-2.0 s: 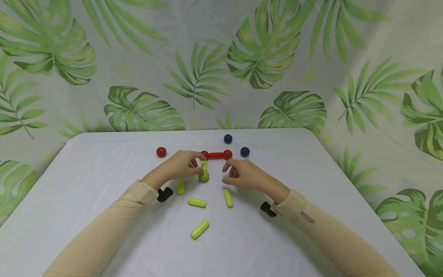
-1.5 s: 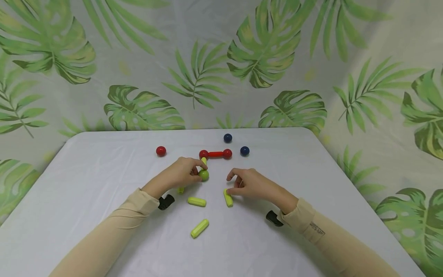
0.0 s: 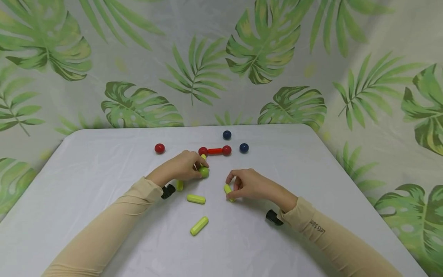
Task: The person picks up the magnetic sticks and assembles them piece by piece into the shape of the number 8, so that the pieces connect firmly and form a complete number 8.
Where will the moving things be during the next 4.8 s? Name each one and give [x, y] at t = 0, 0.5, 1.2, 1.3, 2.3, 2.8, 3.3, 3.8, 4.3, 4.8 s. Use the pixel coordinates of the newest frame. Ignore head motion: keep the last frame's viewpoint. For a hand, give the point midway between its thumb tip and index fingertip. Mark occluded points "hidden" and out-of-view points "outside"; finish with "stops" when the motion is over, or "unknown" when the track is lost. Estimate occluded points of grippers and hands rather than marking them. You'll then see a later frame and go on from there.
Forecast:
yellow-green magnetic stick: [228, 192] [229, 191] [230, 189] [231, 188] [217, 174] stops
right hand: [230, 191] [231, 190] [234, 189] [235, 189] [221, 174] [219, 173] [222, 164] [230, 150] stops

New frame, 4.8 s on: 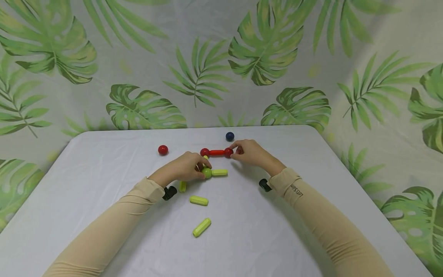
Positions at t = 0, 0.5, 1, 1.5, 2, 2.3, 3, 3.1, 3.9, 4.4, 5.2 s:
dark blue magnetic ball: [246, 149] [246, 149] [246, 149] [247, 150] [247, 153] [246, 154] [239, 164] [239, 165] [233, 173] stops
left hand: [211, 174] [211, 173] [211, 174] [211, 174] [211, 173] [211, 173] [211, 173] [211, 174] [211, 174] [211, 173] [210, 157]
right hand: [234, 153] [237, 151] [246, 146] [249, 148] [250, 151] [249, 153] [242, 163] [242, 164] [235, 172] stops

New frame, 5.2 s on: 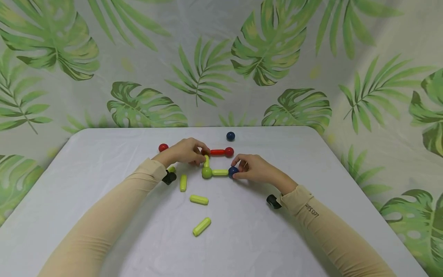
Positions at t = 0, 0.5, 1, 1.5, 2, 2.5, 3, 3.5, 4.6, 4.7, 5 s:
yellow-green magnetic stick: [183, 183] [183, 183] [183, 183] [183, 183] [183, 183] [182, 183] [182, 183] [187, 182] [228, 156] [231, 156] [235, 156]
right hand: [236, 171] [233, 171] [209, 179] [191, 180] [188, 179] [187, 183] [188, 187] [195, 187] [233, 158] [236, 157] [239, 159]

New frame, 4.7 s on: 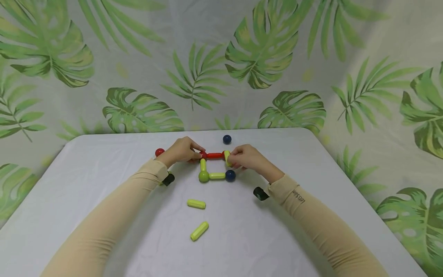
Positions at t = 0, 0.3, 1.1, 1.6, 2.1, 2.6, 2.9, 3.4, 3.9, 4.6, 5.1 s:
left hand: [207, 154] [206, 154] [206, 154] [206, 154] [207, 154] [208, 153] [209, 151] [206, 150] [202, 161] [204, 193] [205, 203]
right hand: [232, 160] [236, 161] [233, 165] [233, 165] [233, 164] [231, 171] stops

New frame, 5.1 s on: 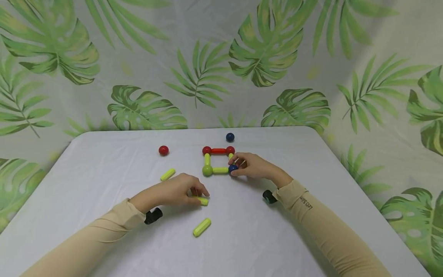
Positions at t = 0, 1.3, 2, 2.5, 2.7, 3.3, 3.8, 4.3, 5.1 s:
yellow-green magnetic stick: [200, 201] [199, 201] [202, 198] [204, 191] [205, 187] [207, 183] stops
left hand: [208, 200] [202, 203] [205, 197] [208, 189] [209, 186] [211, 183] stops
right hand: [233, 169] [215, 166] [213, 169] stops

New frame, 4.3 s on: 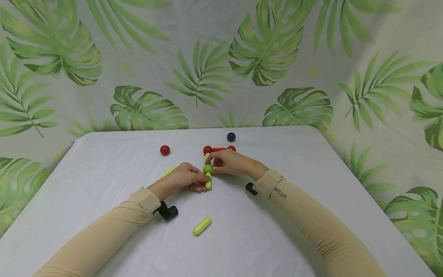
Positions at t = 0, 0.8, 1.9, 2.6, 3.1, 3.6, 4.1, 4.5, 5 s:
left hand: [212, 180] [212, 180] [198, 166] [182, 149] [172, 142] [172, 144] [174, 149] [173, 149] [179, 151]

